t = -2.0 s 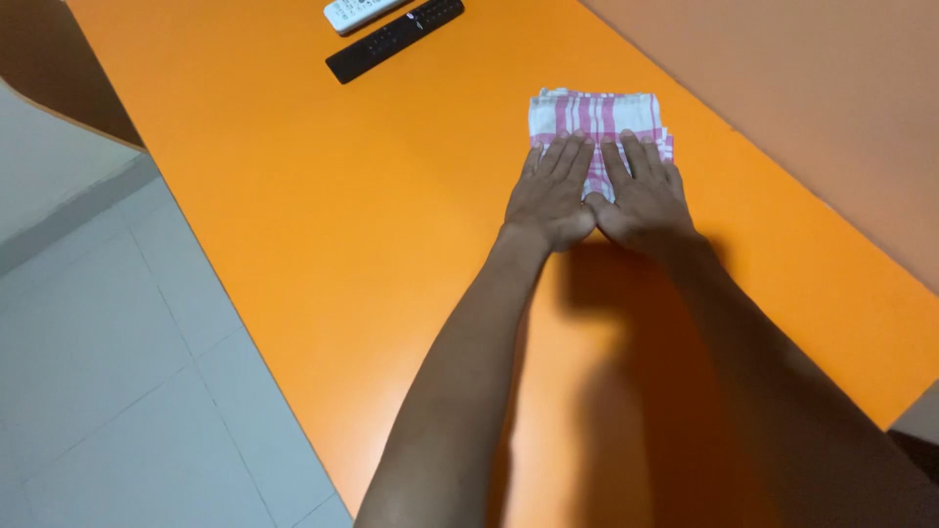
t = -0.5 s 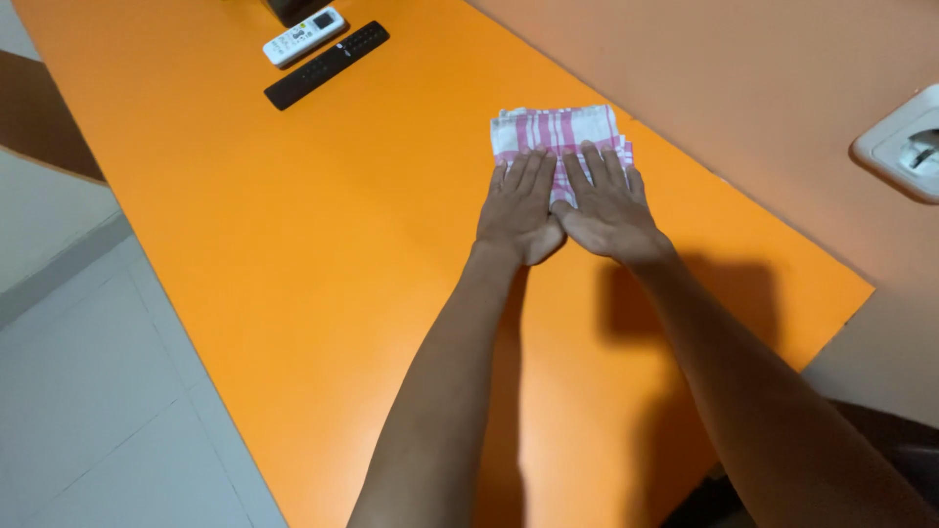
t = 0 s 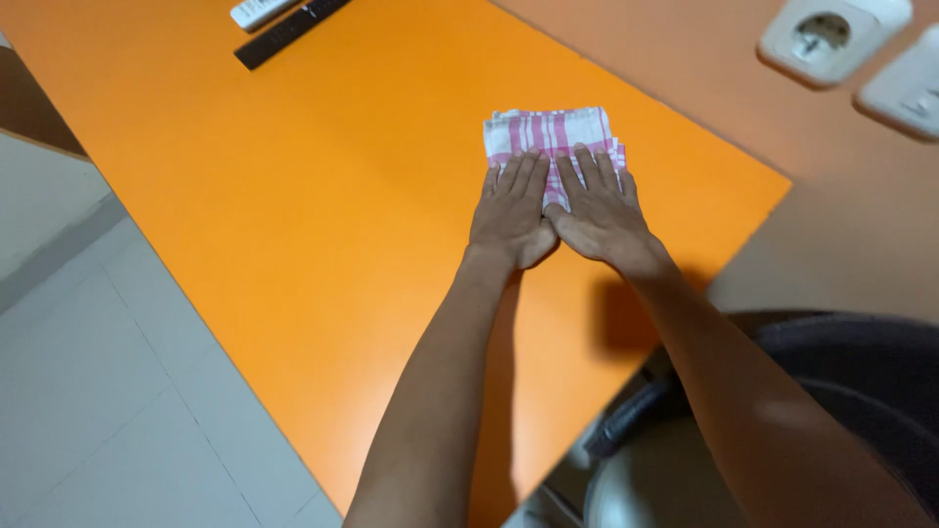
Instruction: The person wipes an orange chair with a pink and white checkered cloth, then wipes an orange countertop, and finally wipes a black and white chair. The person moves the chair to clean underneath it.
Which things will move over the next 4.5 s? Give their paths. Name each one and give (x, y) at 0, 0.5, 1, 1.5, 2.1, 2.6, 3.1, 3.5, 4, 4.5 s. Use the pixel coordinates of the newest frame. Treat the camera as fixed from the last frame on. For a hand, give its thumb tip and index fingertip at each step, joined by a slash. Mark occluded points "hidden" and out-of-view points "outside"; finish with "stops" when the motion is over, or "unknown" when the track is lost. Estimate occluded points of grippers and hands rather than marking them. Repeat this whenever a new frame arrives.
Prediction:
pink and white checkered cloth: (553, 158) (558, 166) (615, 127) (636, 90) (515, 129) (432, 180) (435, 255) (387, 190) (346, 162) (354, 236)
left hand: (548, 211)/(540, 156) (549, 224)/(547, 164) (605, 186)/(601, 126) (626, 144)/(624, 91) (510, 184)/(507, 128) (433, 237)/(423, 181) (437, 319)/(423, 260) (396, 249)/(377, 194) (360, 217)/(337, 168) (368, 299)/(346, 243)
right hand: (550, 209)/(566, 157) (553, 219)/(573, 166) (608, 184)/(630, 128) (626, 146)/(653, 94) (514, 179)/(531, 129) (437, 233)/(447, 178) (446, 313)/(450, 252) (403, 245)/(402, 187) (366, 214)/(363, 160) (375, 292)/(366, 239)

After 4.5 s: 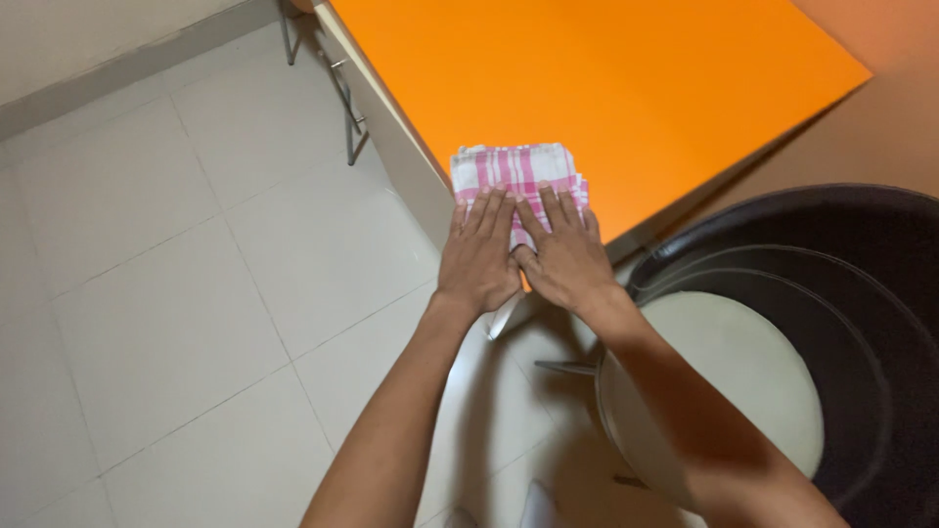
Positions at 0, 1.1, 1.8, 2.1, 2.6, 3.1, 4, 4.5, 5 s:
pink and white checkered cloth: (518, 192) (737, 363) (745, 352) (783, 304) (804, 283) (762, 337) (717, 324) (732, 314) (686, 340)
left hand: (511, 256)/(507, 196) (694, 395)/(724, 362) (703, 400)/(725, 351) (748, 350)/(768, 306) (774, 317)/(779, 294) (728, 376)/(746, 339) (685, 359)/(701, 324) (701, 348)/(718, 314) (659, 375)/(674, 339)
right hand: (518, 251)/(523, 199) (702, 423)/(747, 376) (705, 408)/(745, 363) (756, 354)/(784, 312) (792, 320)/(797, 293) (744, 379)/(759, 343) (694, 364)/(716, 330) (710, 351)/(729, 321) (665, 381)/(686, 346)

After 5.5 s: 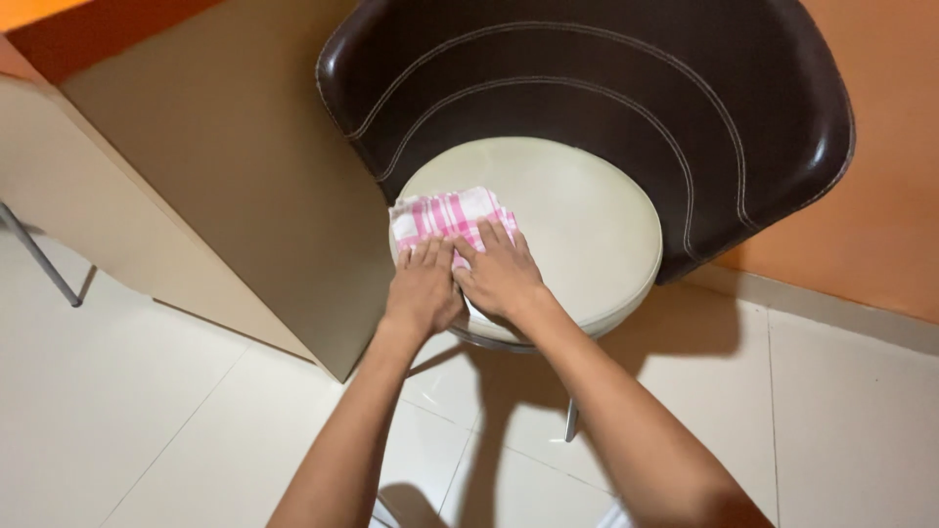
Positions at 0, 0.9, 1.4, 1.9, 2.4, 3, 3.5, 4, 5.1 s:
pink and white checkered cloth: (450, 229) (491, 275) (484, 280) (572, 264) (587, 243) (591, 271) (608, 275) (575, 260) (541, 272)
left hand: (453, 281)/(444, 238) (490, 325)/(481, 280) (489, 338)/(475, 290) (572, 328)/(560, 273) (582, 294)/(576, 247) (587, 332)/(579, 277) (599, 326)/(599, 278) (568, 302)/(566, 263) (525, 312)/(533, 274)
right hand: (459, 272)/(459, 235) (494, 322)/(494, 280) (494, 329)/(491, 289) (572, 316)/(576, 271) (589, 286)/(596, 249) (591, 322)/(601, 280) (605, 321)/(616, 283) (567, 301)/(580, 266) (527, 313)/(547, 280)

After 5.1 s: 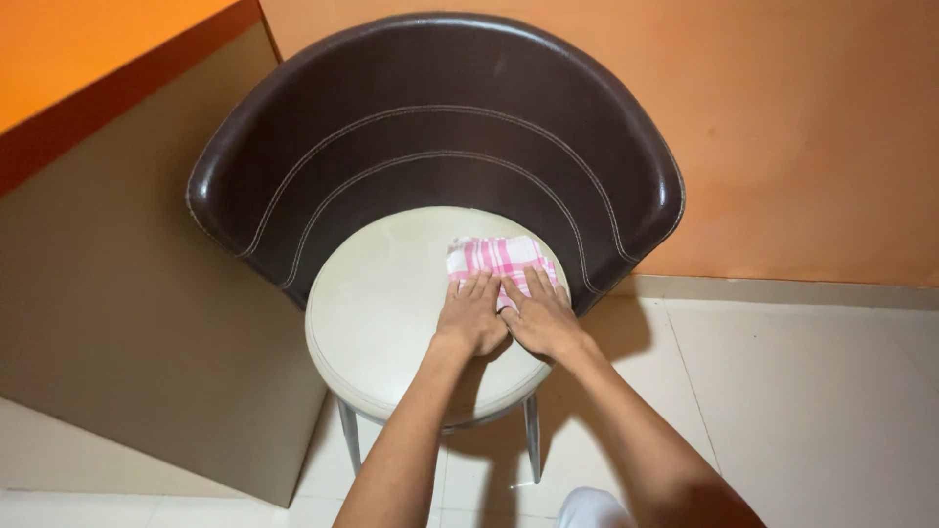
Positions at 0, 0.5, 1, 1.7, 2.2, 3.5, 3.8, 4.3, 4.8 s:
pink and white checkered cloth: (500, 271) (510, 269) (503, 222) (496, 164) (513, 196) (469, 117) (464, 149) (469, 124) (449, 142)
left hand: (504, 310)/(493, 275) (515, 314)/(502, 273) (501, 264)/(493, 224) (487, 204)/(495, 174) (507, 228)/(509, 204) (460, 149)/(465, 115) (455, 180)/(459, 151) (458, 153)/(465, 121) (441, 171)/(445, 138)
right hand: (505, 310)/(507, 276) (514, 312)/(514, 276) (502, 261)/(513, 221) (497, 203)/(495, 164) (514, 224)/(517, 199) (488, 147)/(476, 117) (475, 174)/(469, 144) (480, 157)/(476, 120) (457, 180)/(454, 140)

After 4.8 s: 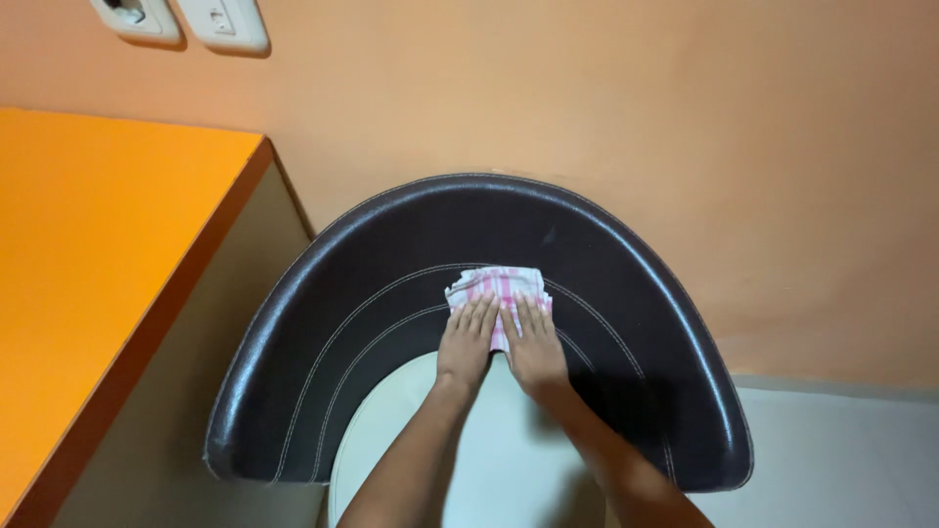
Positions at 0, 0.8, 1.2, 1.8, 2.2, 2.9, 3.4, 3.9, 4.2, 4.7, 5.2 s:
pink and white checkered cloth: (499, 304) (497, 309) (476, 346) (437, 309) (433, 356) (408, 340) (427, 362) (429, 391) (433, 402) (425, 394) (431, 413)
left hand: (485, 333)/(494, 297) (480, 336)/(492, 296) (459, 375)/(469, 339) (421, 346)/(430, 310) (423, 403)/(428, 361) (401, 388)/(403, 346) (431, 412)/(426, 370) (448, 445)/(430, 403) (447, 452)/(432, 416) (437, 440)/(422, 406) (445, 451)/(429, 423)
right hand: (504, 351)/(505, 305) (512, 344)/(507, 303) (498, 378)/(486, 340) (464, 340)/(449, 301) (467, 382)/(441, 347) (444, 374)/(413, 335) (462, 386)/(432, 355) (466, 411)/(431, 386) (463, 418)/(433, 399) (449, 407)/(423, 392) (462, 434)/(443, 415)

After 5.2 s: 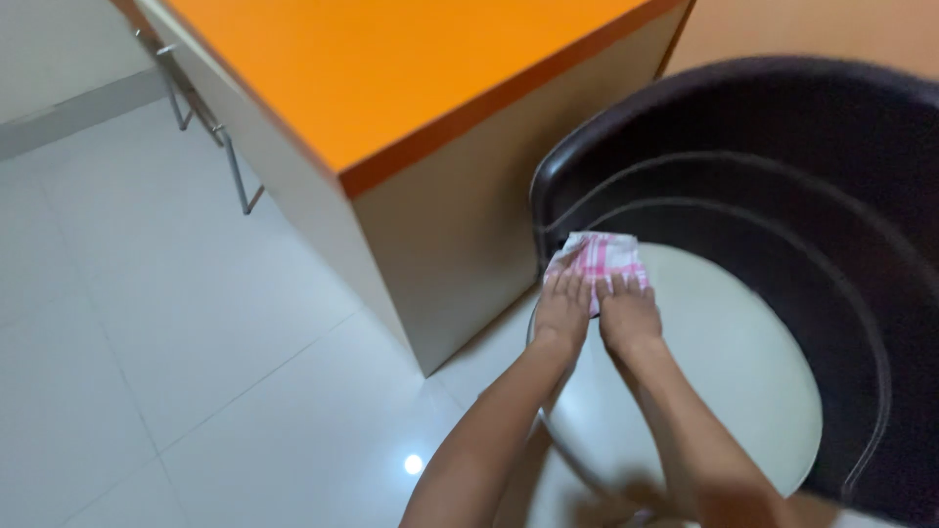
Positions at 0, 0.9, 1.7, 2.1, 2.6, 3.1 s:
pink and white checkered cloth: (596, 268) (623, 330) (639, 335) (642, 349) (600, 303) (639, 253)
left hand: (582, 306)/(586, 277) (596, 360)/(609, 334) (619, 361)/(630, 336) (617, 378)/(628, 348) (587, 330)/(591, 304) (625, 280)/(631, 256)
right hand: (608, 304)/(602, 281) (630, 382)/(628, 346) (646, 388)/(642, 350) (647, 399)/(645, 365) (606, 351)/(604, 316) (636, 308)/(640, 265)

